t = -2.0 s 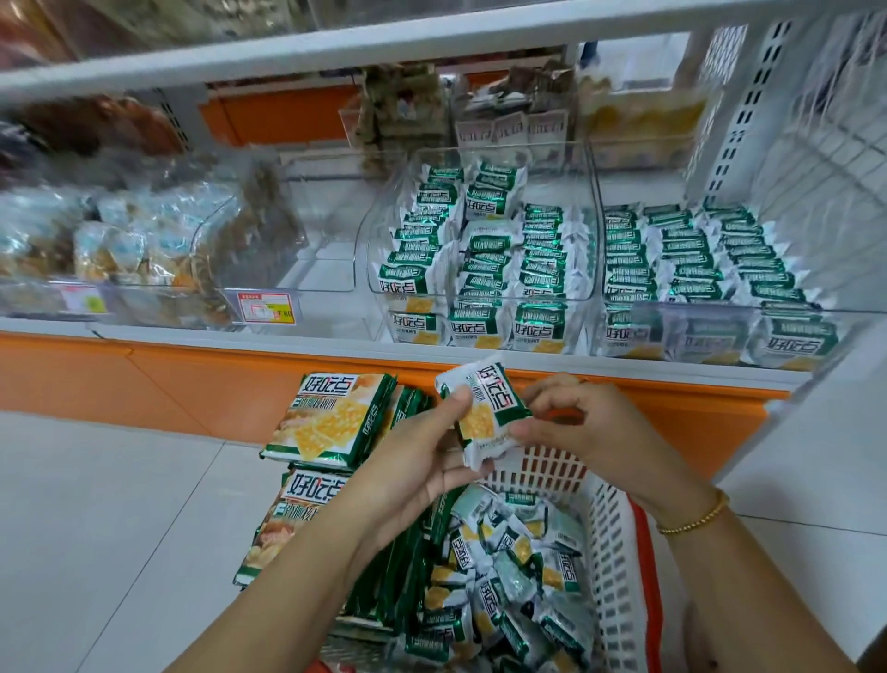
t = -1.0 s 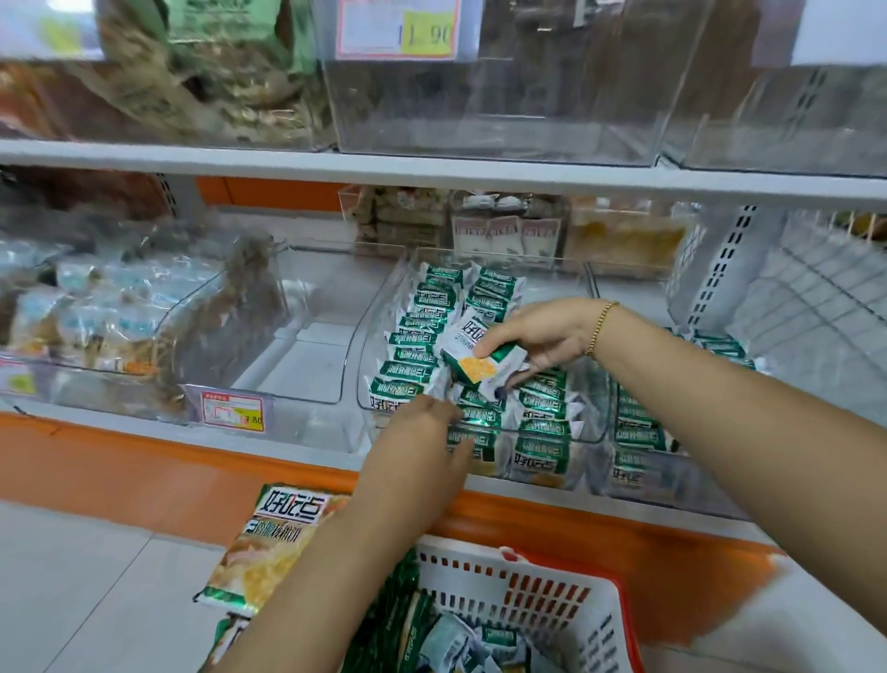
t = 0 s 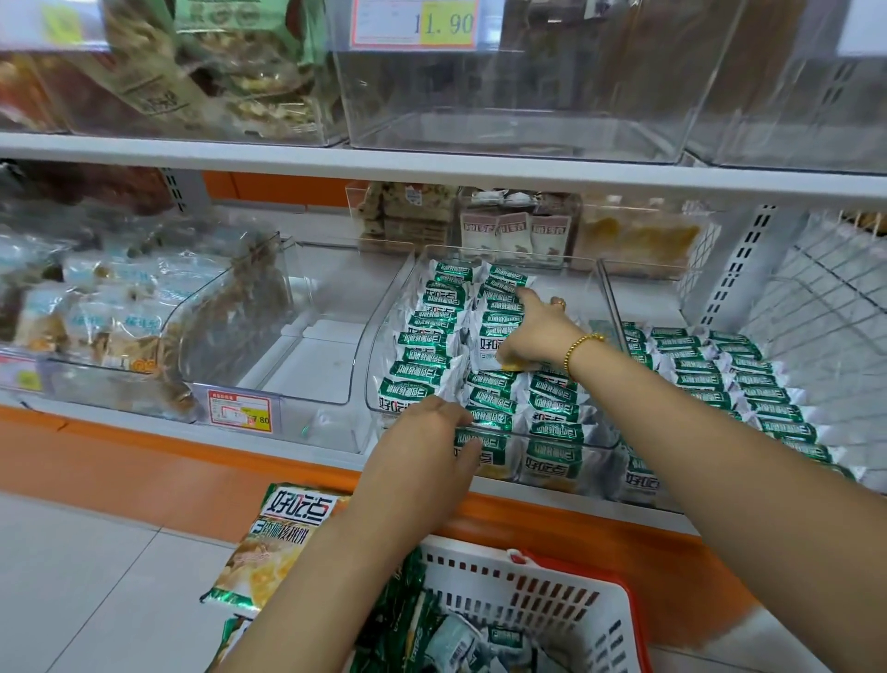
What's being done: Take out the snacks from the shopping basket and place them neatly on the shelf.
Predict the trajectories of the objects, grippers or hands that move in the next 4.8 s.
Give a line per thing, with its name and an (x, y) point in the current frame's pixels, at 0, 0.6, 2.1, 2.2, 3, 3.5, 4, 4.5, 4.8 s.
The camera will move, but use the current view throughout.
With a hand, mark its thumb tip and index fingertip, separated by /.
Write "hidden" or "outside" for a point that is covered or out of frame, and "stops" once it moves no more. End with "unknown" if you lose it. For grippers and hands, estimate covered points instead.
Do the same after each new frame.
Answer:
bunch of small green-and-white cracker packets: hidden hidden outside outside (520, 616) (546, 478) (494, 365) (480, 376) (483, 377)
left hand: (482, 423)/(477, 394) (481, 428)/(476, 399) outside outside (497, 669)/(497, 663) (511, 479)/(542, 494) (471, 447)/(465, 410) (454, 443)/(442, 385) (454, 485)/(448, 428)
right hand: (515, 360)/(516, 288) (467, 362)/(501, 300) outside outside outside/(537, 632) (555, 506)/(538, 491) (494, 394)/(498, 336) (482, 384)/(455, 334) (478, 379)/(465, 331)

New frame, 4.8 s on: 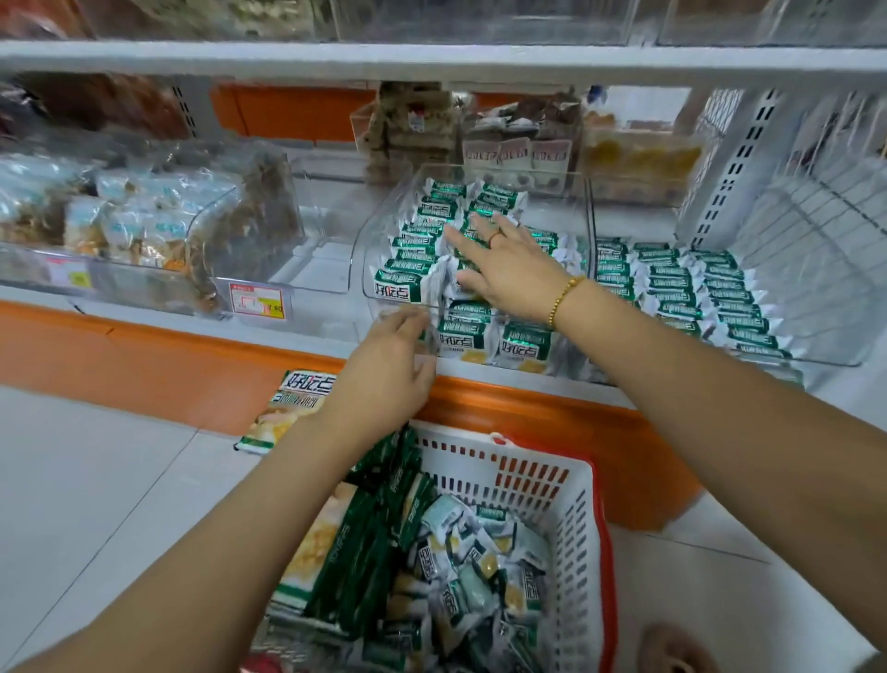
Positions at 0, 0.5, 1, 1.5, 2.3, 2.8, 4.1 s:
bunch of small green-and-white cracker packets: hidden hidden (459, 593) (457, 593) (449, 519) (481, 449) (478, 270)
left hand: (433, 348)/(430, 306) (403, 615)/(397, 625) outside outside (449, 528)/(419, 550) (484, 446)/(479, 463) (461, 284)/(429, 260)
right hand: (459, 270)/(451, 230) (453, 551)/(471, 538) (431, 616)/(473, 584) (428, 627)/(478, 565) (447, 541)/(443, 487) (526, 444)/(520, 413) (473, 297)/(488, 235)

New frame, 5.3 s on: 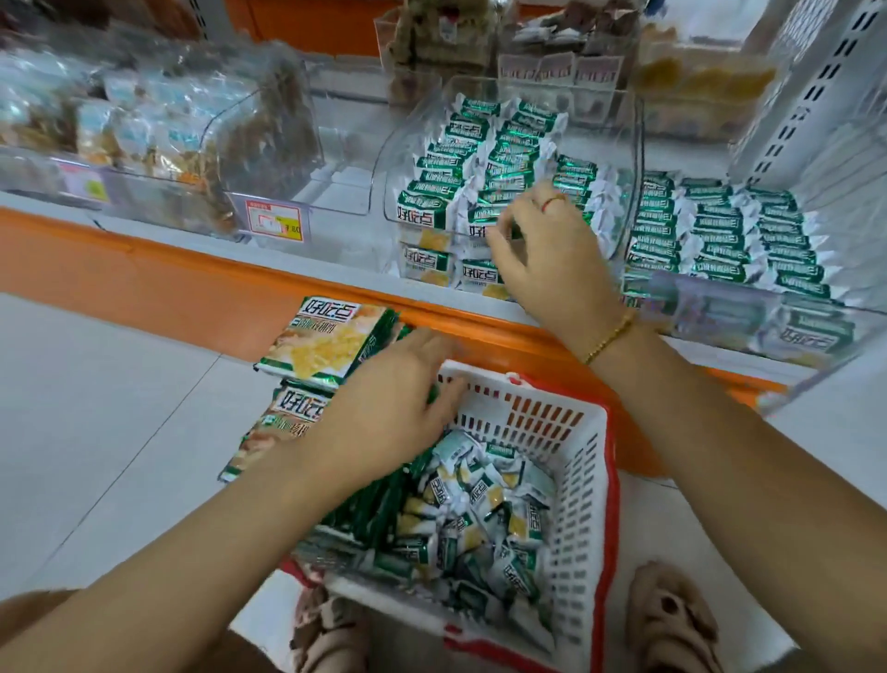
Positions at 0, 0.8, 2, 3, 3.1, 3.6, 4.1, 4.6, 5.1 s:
bunch of small green-and-white cracker packets: hidden (404, 557) (457, 431) (502, 344) (504, 335) (561, 332) (588, 334) (626, 265) (664, 90)
left hand: (467, 374)/(470, 345) (366, 585)/(373, 563) (444, 476)/(442, 487) (514, 339)/(521, 344) (523, 335)/(519, 338) (557, 299)/(558, 313) (646, 326)/(575, 310) (670, 255)/(624, 220) (608, 256)/(618, 233)
right hand: (491, 225)/(497, 235) (388, 585)/(403, 525) (476, 446)/(457, 430) (560, 373)/(543, 317) (574, 346)/(579, 319) (612, 335)/(587, 336) (605, 345)/(604, 298) (641, 282)/(619, 223) (656, 106)/(675, 64)

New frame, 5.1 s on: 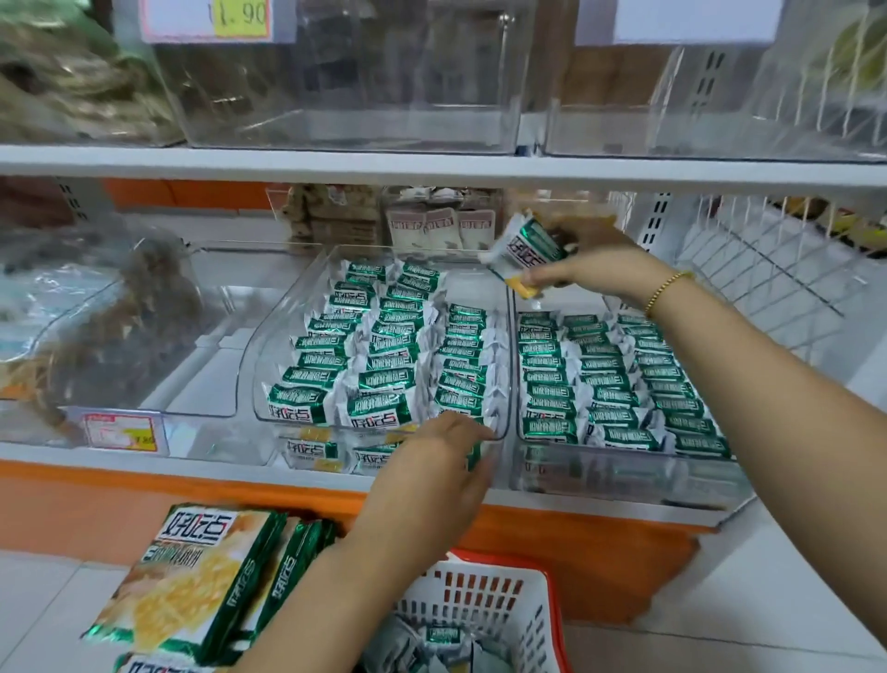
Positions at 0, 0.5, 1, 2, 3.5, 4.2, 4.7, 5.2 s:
bunch of small green-and-white cracker packets: (525, 254) (464, 285) (466, 299) stops
bunch of small green-and-white cracker packets: hidden hidden hidden outside (277, 623) (331, 604) (354, 588) (364, 460)
left hand: (496, 445)/(503, 412) (492, 435)/(505, 404) (467, 452)/(474, 418) outside (220, 578)/(286, 569) (263, 551)/(329, 589) (311, 549)/(360, 561) (371, 465)/(367, 441)
right hand: (515, 283)/(525, 243) (461, 297)/(474, 267) (468, 283)/(465, 262) outside (336, 619)/(307, 587) (376, 659)/(354, 591) (364, 595)/(366, 558) (360, 506)/(376, 449)

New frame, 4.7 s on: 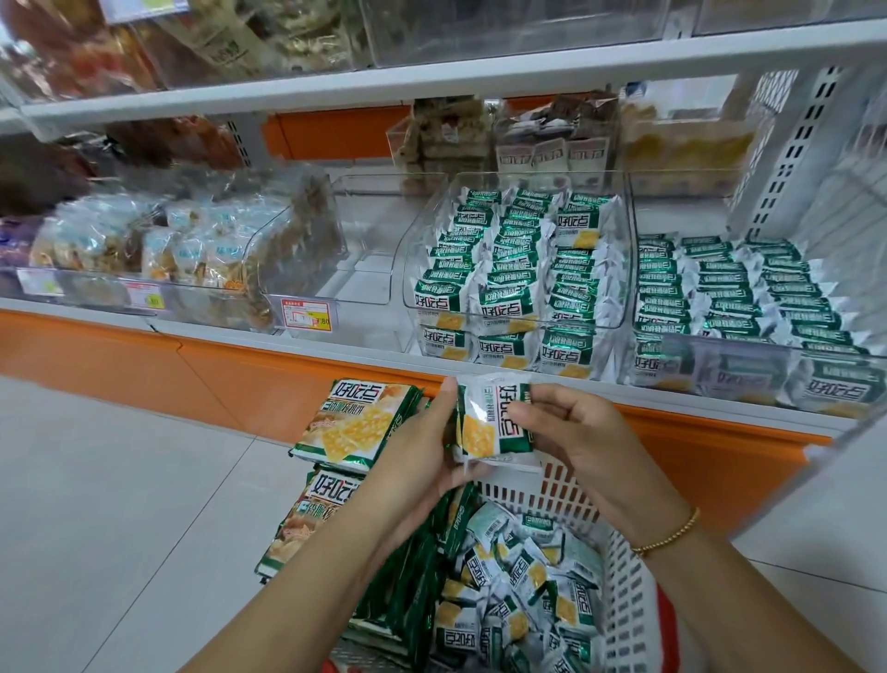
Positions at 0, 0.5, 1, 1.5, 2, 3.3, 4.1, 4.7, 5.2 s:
bunch of small green-and-white cracker packets: (493, 419) (509, 315) (577, 209) (573, 240) (581, 243) stops
bunch of small green-and-white cracker packets: hidden hidden hidden hidden hidden (477, 543) (511, 531) (511, 444) (517, 449)
left hand: (463, 384)/(496, 403) (524, 304)/(502, 315) (526, 321)/(518, 283) (522, 316)/(520, 276) (513, 450)/(488, 471) (417, 672)/outside (450, 656)/(458, 658) (482, 472)/(475, 491) (494, 432)/(513, 453)
right hand: (506, 415)/(502, 400) (510, 342)/(522, 302) (572, 224)/(600, 210) (583, 254)/(579, 211) (515, 406)/(547, 398) (464, 520)/(484, 538) (510, 519)/(511, 519) (528, 444)/(509, 427) (561, 440)/(514, 394)

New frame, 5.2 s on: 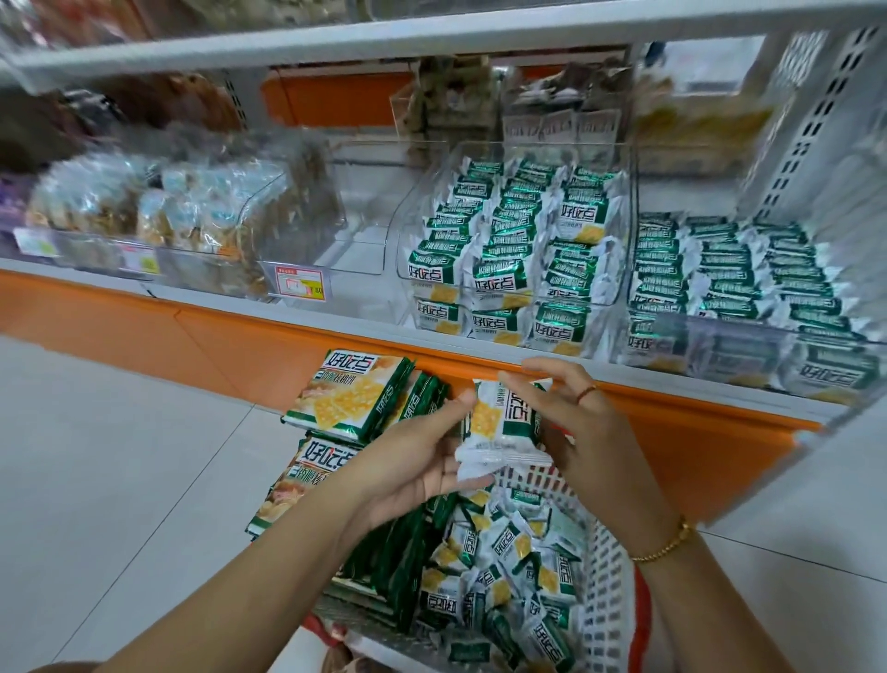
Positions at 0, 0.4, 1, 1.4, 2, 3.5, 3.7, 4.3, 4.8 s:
bunch of small green-and-white cracker packets: (503, 422) (508, 379) (559, 361) (557, 334) (584, 211) (576, 245) stops
bunch of small green-and-white cracker packets: hidden hidden hidden hidden hidden hidden hidden (474, 557) (481, 461)
left hand: (480, 404)/(500, 426) (518, 373)/(483, 379) (517, 353)/(534, 350) (553, 355)/(544, 317) (547, 289)/(530, 236) (421, 624)/(426, 609) (400, 631)/(402, 629) (414, 632)/(415, 632) (465, 470)/(465, 481)
right hand: (547, 415)/(501, 367) (518, 404)/(524, 370) (594, 387)/(572, 343) (569, 353)/(569, 313) (568, 224)/(600, 196) (449, 585)/(473, 526) (432, 599)/(460, 541) (458, 567)/(484, 521) (496, 463)/(481, 436)

